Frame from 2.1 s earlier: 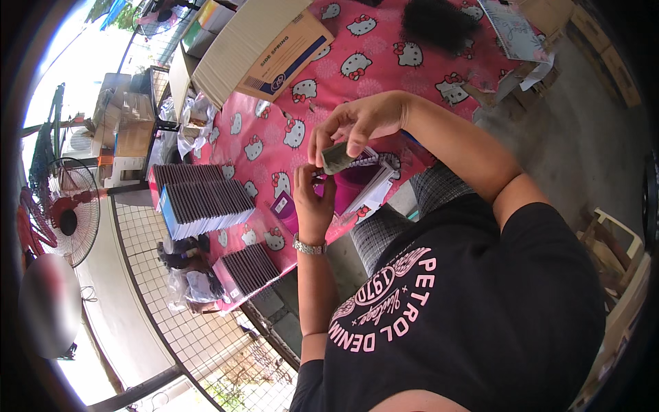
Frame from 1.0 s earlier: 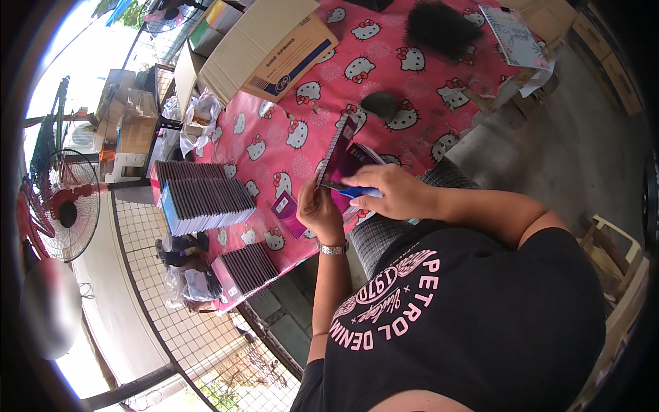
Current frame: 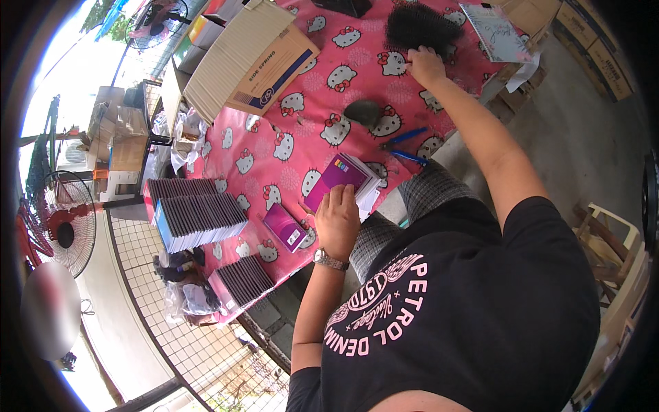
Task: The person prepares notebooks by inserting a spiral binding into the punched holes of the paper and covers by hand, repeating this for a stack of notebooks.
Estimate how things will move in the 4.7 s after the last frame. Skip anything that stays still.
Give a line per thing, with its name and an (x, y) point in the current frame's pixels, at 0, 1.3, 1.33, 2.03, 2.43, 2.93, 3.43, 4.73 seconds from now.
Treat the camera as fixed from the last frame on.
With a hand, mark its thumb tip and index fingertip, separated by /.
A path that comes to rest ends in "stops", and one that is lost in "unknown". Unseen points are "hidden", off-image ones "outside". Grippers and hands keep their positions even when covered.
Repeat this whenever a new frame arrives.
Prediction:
dark green stone: (362, 112) (362, 112) (362, 112) (362, 112) (365, 124) (345, 164) (340, 154) (325, 152)
black spiral coil: hidden (339, 166) (339, 166) (340, 175) (337, 179) (338, 178) (334, 172) (332, 172)
left hand: (354, 200)/(352, 186) (332, 178)/(326, 166) (332, 176)/(326, 165) (347, 186)/(338, 170) (333, 187)/(324, 178) (348, 183)/(335, 172) (322, 187)/(312, 176) (317, 189)/(309, 178)
right hand: (407, 66)/(409, 57) (344, 166)/(339, 163) (343, 166)/(340, 163) (350, 181)/(342, 163) (376, 132)/(361, 121) (356, 169)/(355, 168) (346, 155)/(331, 163) (331, 157)/(316, 164)

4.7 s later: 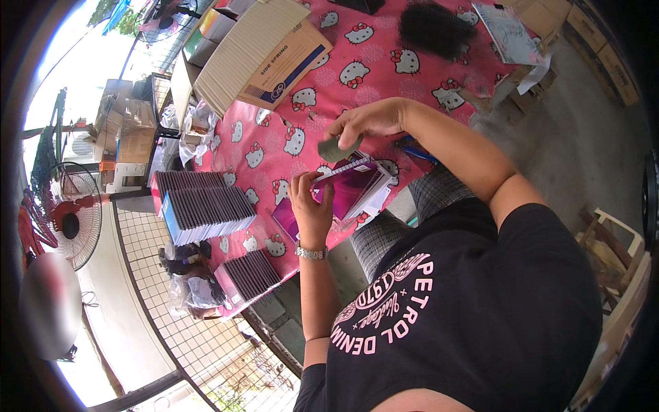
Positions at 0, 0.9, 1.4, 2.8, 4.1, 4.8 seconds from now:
dark green stone: (336, 148) (354, 114) (361, 110) stops
purple notebook: (343, 178) (338, 173) (332, 160) (288, 220) stops
black spiral coil: (341, 169) (335, 165) (324, 153) hidden hidden hidden
left hand: (326, 186)/(318, 174) (317, 181)/(311, 175) (314, 177)/(311, 171) (347, 195)/(336, 185) (341, 180)/(334, 175) (342, 182)/(335, 173)
right hand: (342, 153)/(325, 160) (357, 133)/(348, 111) (404, 162)/(398, 134) (419, 54)/(416, 48) (351, 164)/(344, 162) (354, 180)/(353, 165)

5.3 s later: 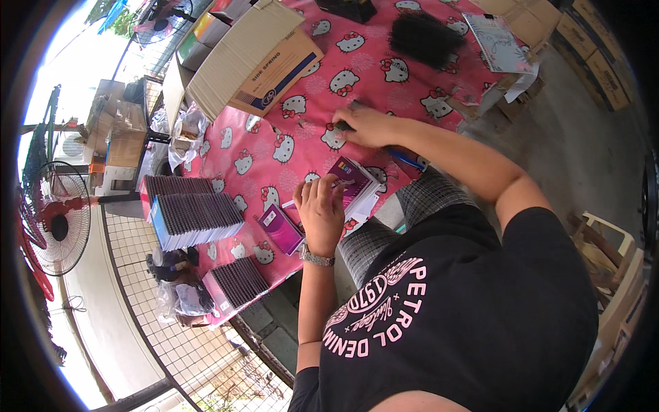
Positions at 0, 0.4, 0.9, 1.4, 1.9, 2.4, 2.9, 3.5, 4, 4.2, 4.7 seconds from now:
dark green stone: (348, 119) (340, 174) (335, 171) (332, 164) (324, 175) (342, 126) stops
blue-handled pliers: (402, 156) (402, 156) (402, 156) (402, 156) (402, 156) (402, 156) (335, 184) (306, 229) (375, 169) (390, 158) (390, 158)
purple notebook: (338, 188) (331, 199) (331, 195) (330, 188) (331, 190) (325, 183) (321, 183) (323, 178) (268, 232) (280, 236) (279, 233)
black spiral coil: (339, 183) (333, 191) (332, 186) (330, 182) (332, 183) (320, 175) (315, 174) (314, 172) (268, 227) hidden hidden
left hand: (338, 186)/(333, 177) (336, 197)/(321, 190) (316, 197)/(308, 188) (320, 193)/(314, 185) (321, 195)/(312, 188) (309, 194)/(303, 190) (299, 196)/(304, 194) (307, 203)/(304, 198) (250, 225)/(248, 217) (264, 212)/(255, 207) (345, 210)/(344, 197)
right hand: (341, 138)/(335, 120) (355, 176)/(326, 178) (349, 177)/(328, 170) (343, 158)/(314, 166) (338, 179)/(319, 179) (355, 132)/(356, 113) (370, 185)/(370, 177) (337, 228)/(324, 207) (392, 172)/(382, 149) (386, 133)/(381, 112) (368, 143)/(358, 136)

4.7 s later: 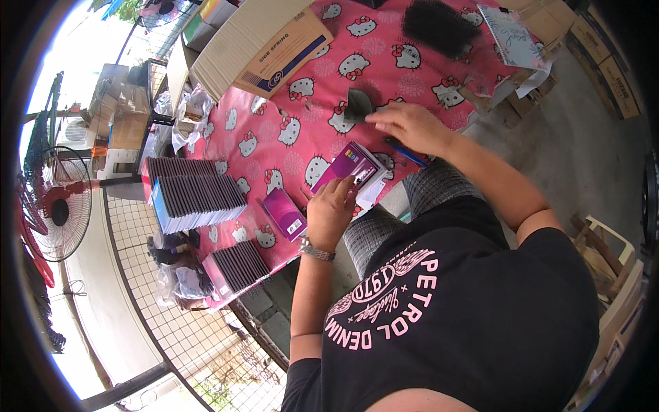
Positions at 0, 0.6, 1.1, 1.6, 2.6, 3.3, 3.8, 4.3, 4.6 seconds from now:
dark green stone: (357, 105) (357, 105) (357, 105) (357, 105) (362, 141) (329, 155) (382, 90) (379, 98) (379, 98)
blue-handled pliers: (405, 149) (405, 149) (405, 149) (405, 149) (405, 149) (405, 149) (405, 149) (338, 193) (327, 193)
purple notebook: (344, 173) (343, 175) (344, 178) (348, 177) (349, 174) (341, 175) (337, 169) (334, 163) (331, 158)
black spiral coil: (364, 122) (348, 155) (346, 165) (350, 169) (351, 165) (339, 166) (332, 160) (329, 153) (323, 150)
left hand: (353, 193)/(352, 179) (339, 177)/(338, 161) (340, 174)/(338, 163) (354, 181)/(346, 164) (346, 176)/(336, 164) (319, 181)/(315, 169) (312, 179)/(309, 174) (316, 175)/(310, 170) (311, 179)/(308, 172)
right hand: (381, 125)/(372, 117) (360, 161)/(348, 149) (359, 168)/(350, 163) (359, 178)/(350, 156) (371, 152)/(352, 142) (351, 163)/(327, 160) (390, 125)/(386, 95) (365, 205)/(348, 173) (348, 200)/(330, 174)

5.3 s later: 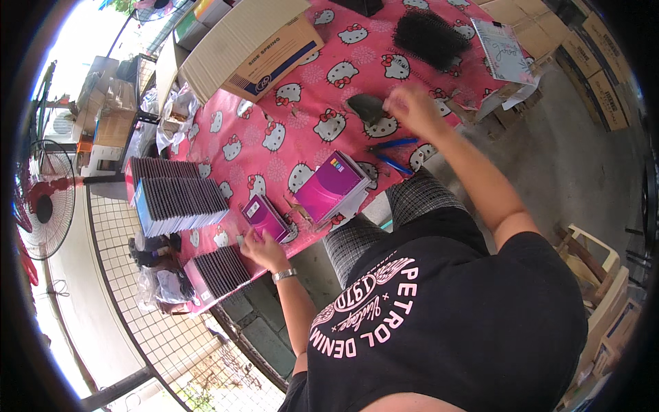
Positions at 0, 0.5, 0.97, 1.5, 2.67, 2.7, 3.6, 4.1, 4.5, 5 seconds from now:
dark green stone: (367, 107) (367, 107) (367, 107) (367, 107) (367, 107) (367, 107) (367, 107) (345, 171) (339, 160) (321, 158)
purple notebook: (327, 186) (329, 179) (333, 173) (335, 179) (337, 189) (337, 188) (333, 195) (331, 193) (335, 186) (333, 187)
black spiral coil: hidden (358, 130) (335, 158) (342, 163) (345, 175) (345, 175) (338, 184) (336, 186) (334, 176) (332, 178)
left hand: (263, 230)/(252, 229) (346, 198)/(342, 184) (326, 174)/(320, 164) (337, 178)/(333, 169) (347, 180)/(339, 168) (347, 180)/(340, 168) (346, 187)/(339, 176) (341, 192)/(329, 179) (321, 187)/(310, 176) (316, 188)/(307, 176)
right hand: (387, 113)/(393, 99) (377, 138)/(368, 128) (348, 159)/(334, 154) (358, 164)/(346, 158) (361, 178)/(352, 164) (360, 177)/(353, 164) (358, 165)/(350, 152) (360, 178)/(340, 169) (354, 172)/(334, 162) (336, 172)/(319, 164)

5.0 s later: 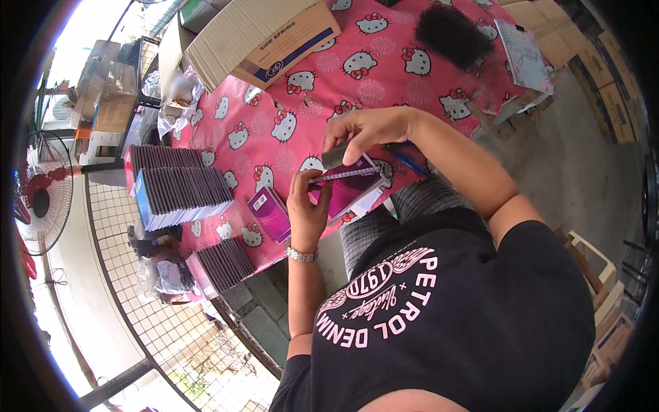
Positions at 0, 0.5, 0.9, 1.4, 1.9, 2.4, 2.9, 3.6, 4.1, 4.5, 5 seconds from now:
dark green stone: (337, 156) (375, 101) (385, 99) stops
blue-handled pliers: (406, 157) (406, 157) (379, 164) (283, 230) (313, 210) (398, 139) (394, 160) stops
purple notebook: (345, 183) (345, 173) (343, 164) (346, 162) (347, 161) (261, 207) (280, 208) (268, 216) stops
black spiral coil: (345, 175) (345, 166) (342, 151) (346, 148) (343, 151) (261, 200) hidden hidden hidden hidden hidden
black spiral coil: hidden hidden hidden hidden hidden hidden hidden (403, 94) (379, 152) (365, 156) (362, 165)
left hand: (328, 185)/(319, 172) (327, 177)/(317, 169) (327, 173)/(317, 165) (326, 176)/(316, 168) (326, 183)/(321, 173) (244, 205)/(242, 197) (271, 190)/(266, 188) (332, 184)/(315, 173) (350, 183)/(349, 170) (361, 171)/(351, 165) (360, 175)/(352, 168)
right hand: (352, 171)/(333, 161) (376, 119)/(364, 91) (417, 158)/(419, 128) (362, 214)/(345, 180) (360, 210)/(342, 182) (412, 151)/(407, 123) (443, 61)/(443, 48) (401, 85)/(396, 87) (388, 148)/(375, 140) (376, 153)/(364, 149) (372, 168)/(364, 157)

